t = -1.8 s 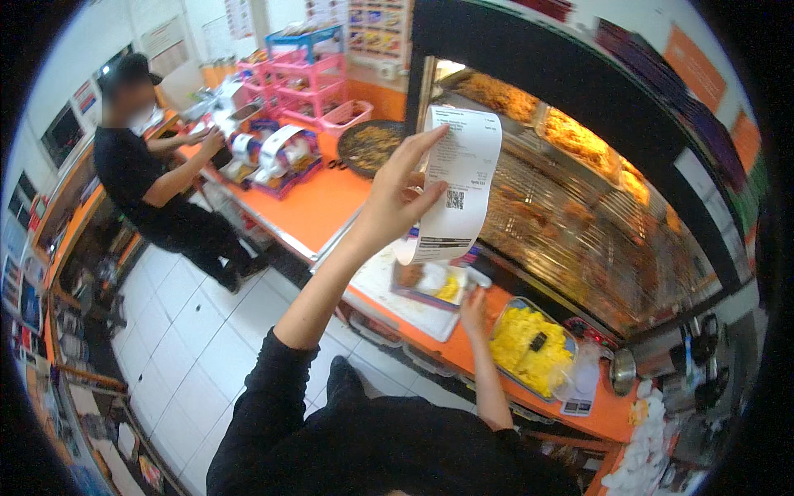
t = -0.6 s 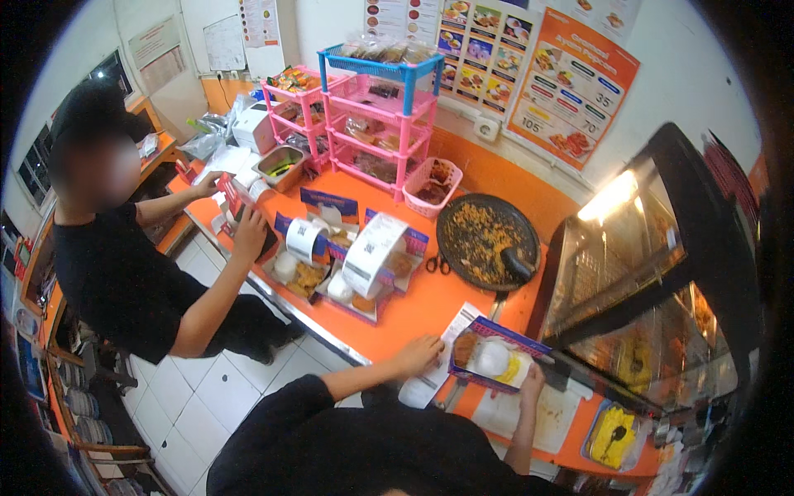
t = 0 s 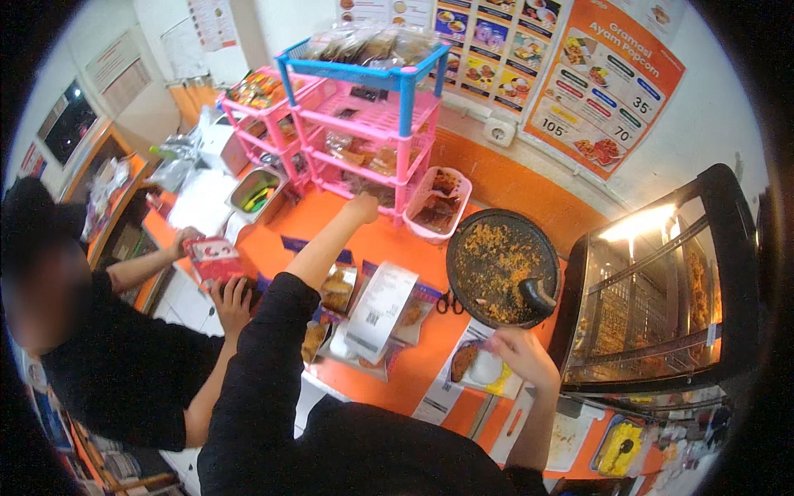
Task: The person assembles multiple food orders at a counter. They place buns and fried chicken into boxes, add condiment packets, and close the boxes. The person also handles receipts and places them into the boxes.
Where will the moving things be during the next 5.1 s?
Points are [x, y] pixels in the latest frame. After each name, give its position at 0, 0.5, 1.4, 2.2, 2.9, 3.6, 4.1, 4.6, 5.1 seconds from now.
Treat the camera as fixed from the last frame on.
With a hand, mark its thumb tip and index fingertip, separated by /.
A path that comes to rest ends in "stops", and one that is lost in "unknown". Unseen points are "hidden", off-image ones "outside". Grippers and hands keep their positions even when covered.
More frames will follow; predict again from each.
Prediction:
green sauce packet: hidden hidden [443, 275] hidden hidden hidden [505, 369] stops
red chili sauce packet: hidden [446, 186] [462, 299] [492, 362] hidden hidden hidden hidden hidden
left hand: [370, 213]/[367, 211] [374, 192]/[371, 184] [429, 297]/[449, 272] [368, 248]/[375, 233] [334, 229]/[339, 220] [377, 297]/[364, 283] [371, 314]/[362, 299] stops
right hand: [494, 345]/[493, 346] [452, 187]/[456, 176] [494, 294]/[494, 292] [477, 361]/[482, 355] [450, 301]/[451, 291] [437, 358]/[439, 347] [430, 366]/[437, 352] stops

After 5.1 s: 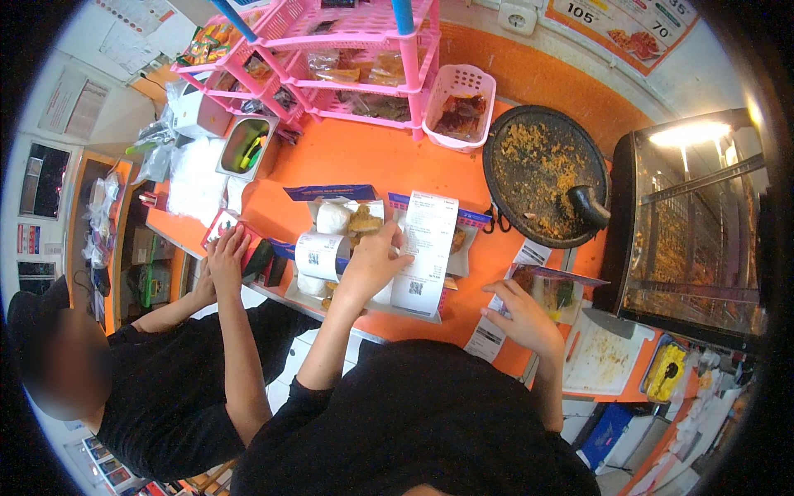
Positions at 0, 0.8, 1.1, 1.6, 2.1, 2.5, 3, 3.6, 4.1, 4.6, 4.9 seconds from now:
green sauce packet: hidden hidden hidden [369, 110] [369, 125] [351, 176] [444, 327] [385, 290] stops
green sauce packet: hidden hidden hidden hidden [366, 108] [342, 145] [369, 299] [334, 299] [356, 180] hidden hidden
left hand: [409, 259]/[397, 244] [367, 121]/[363, 115] [383, 93]/[379, 84] [376, 92]/[369, 84] [360, 112]/[351, 103] [336, 164]/[319, 150] [386, 305]/[370, 304] [343, 300]/[332, 305] [355, 193]/[344, 189] [335, 85]/[327, 85] [353, 80]/[329, 73]
right hand: [484, 312]/[489, 291] [494, 322]/[498, 299] [507, 330]/[511, 308] [503, 320]/[507, 298] [498, 327]/[502, 303] [483, 311]/[485, 284] [452, 335]/[447, 317] [391, 322]/[389, 302] [428, 351]/[411, 336] [502, 233]/[500, 231] [492, 224]/[494, 221]

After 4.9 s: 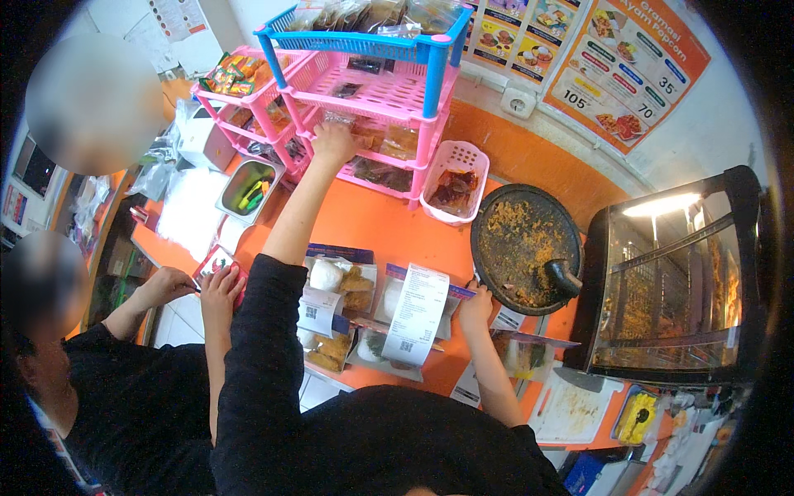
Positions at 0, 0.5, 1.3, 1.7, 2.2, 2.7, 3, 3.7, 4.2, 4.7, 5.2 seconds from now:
black-handled scissors: [475, 285] [484, 284] [511, 281] [516, 285] [502, 284] [490, 310] [557, 310] [368, 359] [376, 361] [477, 375] [504, 376]
strip of orange sauce packets: [362, 135] [358, 136] [385, 191] [459, 239] [457, 293] [451, 351] [419, 339] [232, 346] [242, 349] [312, 161] [356, 127]
single orange sauce packet: hidden hidden hidden hidden [488, 216] [505, 245] [468, 216] [363, 351] [383, 343] [391, 357] [391, 357]
left hand: [361, 143]/[339, 132] [363, 137]/[357, 123] [412, 168]/[401, 120] [448, 248]/[467, 192] [456, 276]/[490, 232] [462, 331]/[513, 269] [428, 303]/[476, 226] [220, 342]/[166, 283] [225, 335]/[191, 290] [299, 149]/[303, 147] [393, 181]/[387, 180]
right hand: [472, 292]/[474, 289] [471, 303]/[479, 297] [508, 292]/[507, 253] [490, 319]/[505, 274] [487, 325]/[496, 291] [478, 321]/[476, 292] [545, 332]/[530, 298] [362, 374]/[358, 368] [366, 382]/[365, 368] [455, 384]/[463, 363] [486, 382]/[492, 369]

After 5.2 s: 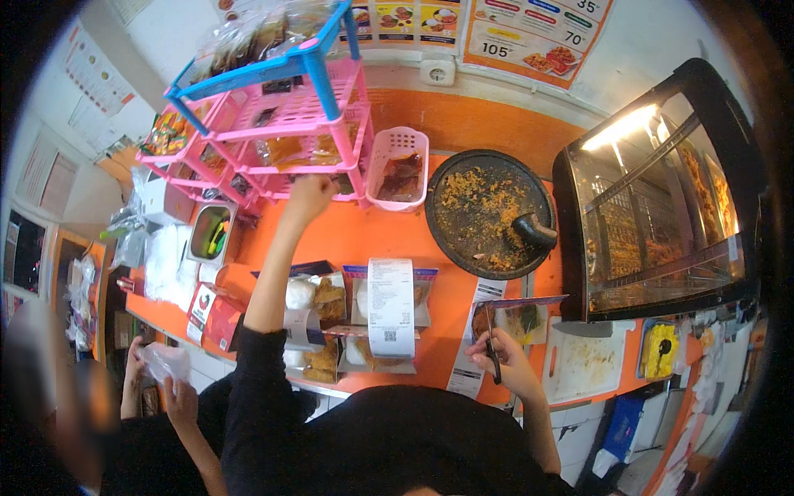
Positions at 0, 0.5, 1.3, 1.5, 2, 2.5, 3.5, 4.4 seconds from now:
open meal box with chicken, rice and egg: [514, 322] [514, 322] [514, 322] [514, 322] [514, 322] [514, 322] [514, 322] [510, 302]
black-handled scissors: [491, 350] [500, 367] [496, 356] [492, 355] [492, 363] [492, 372] [523, 381] [504, 348]
red chili sauce packet: hidden [407, 173] [408, 178] [408, 180] [346, 239] [323, 287] hidden hidden
left hand: [335, 188]/[330, 187] [401, 170]/[400, 168] [410, 173]/[407, 169] [409, 171]/[405, 168] [322, 226]/[319, 224] [314, 278]/[308, 278] [433, 395]/[437, 391] [458, 414]/[464, 393]
right hand: [473, 360]/[478, 345] [488, 370]/[496, 358] [475, 364]/[483, 353] [472, 365]/[477, 353] [473, 373]/[479, 359] [475, 384]/[478, 368] [524, 392]/[527, 374] [505, 350]/[507, 327]

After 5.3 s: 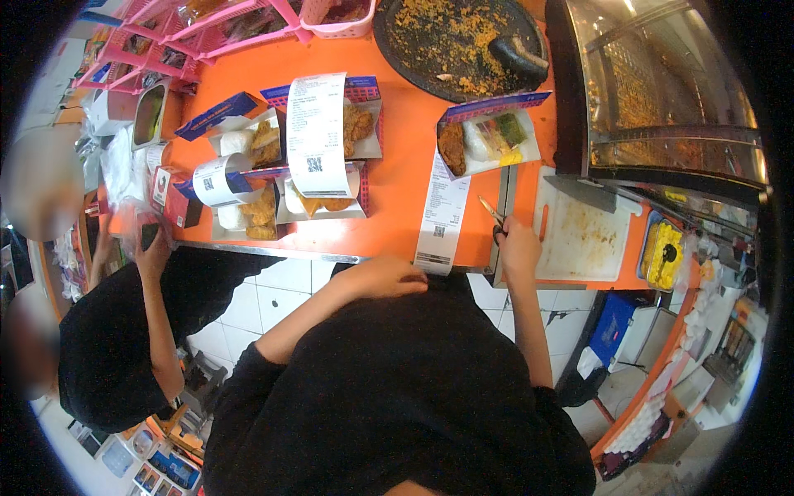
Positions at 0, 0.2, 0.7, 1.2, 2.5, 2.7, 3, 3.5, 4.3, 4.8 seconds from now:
left hand: [423, 288]/[424, 274] [386, 265]/[398, 250] [391, 235]/[416, 239] [418, 262]/[440, 267] unknown
right hand: [501, 235]/[509, 232] [499, 229]/[505, 224] [485, 166]/[492, 144] [454, 164]/[457, 144] [473, 174]/[471, 154] [474, 180]/[474, 158] [463, 175]/[462, 154] [449, 178]/[449, 156] [435, 187]/[437, 165] [434, 188]/[434, 168]

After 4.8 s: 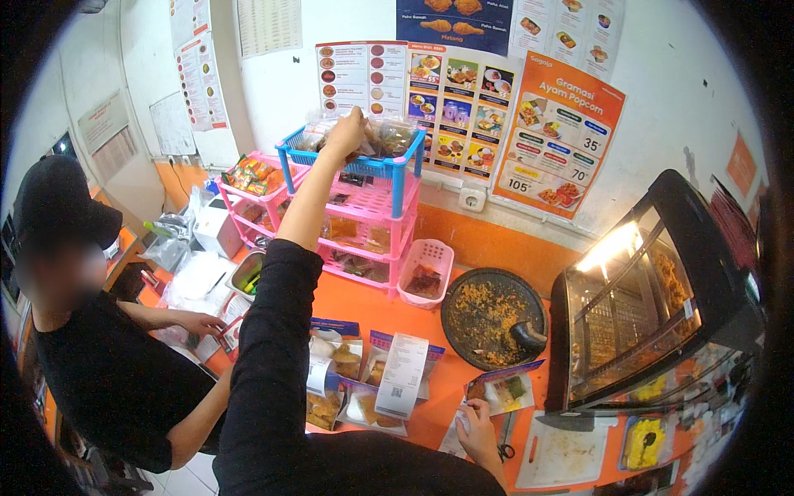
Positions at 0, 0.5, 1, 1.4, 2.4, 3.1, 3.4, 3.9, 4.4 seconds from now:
clear packet of brown condiment: [367, 136] [341, 180] [346, 360] [319, 331] [319, 331] [319, 331] [319, 331] hidden hidden
clear packet of brown condiment: [362, 139] [332, 190] [275, 429] [280, 438] [309, 396] [335, 374] hidden hidden hidden
curled white order receipt: [318, 372] [318, 372] [318, 372] [318, 372] [290, 348] [261, 362] [284, 371] [282, 349] [291, 351]
left hand: [368, 118]/[359, 116] [359, 129]/[367, 121] [261, 393]/[255, 378] [261, 408]/[254, 398] [272, 352]/[269, 337] [259, 379]/[239, 343] [279, 399]/[253, 360] [270, 361]/[253, 344] [269, 368]/[258, 346]
right hand: [459, 422]/[462, 410] [467, 393]/[469, 382] [342, 363]/[332, 355] [321, 405]/[312, 387] [321, 408]/[318, 399] [333, 396]/[334, 386] [298, 363]/[295, 356] [291, 369]/[292, 356] [301, 368]/[305, 353]

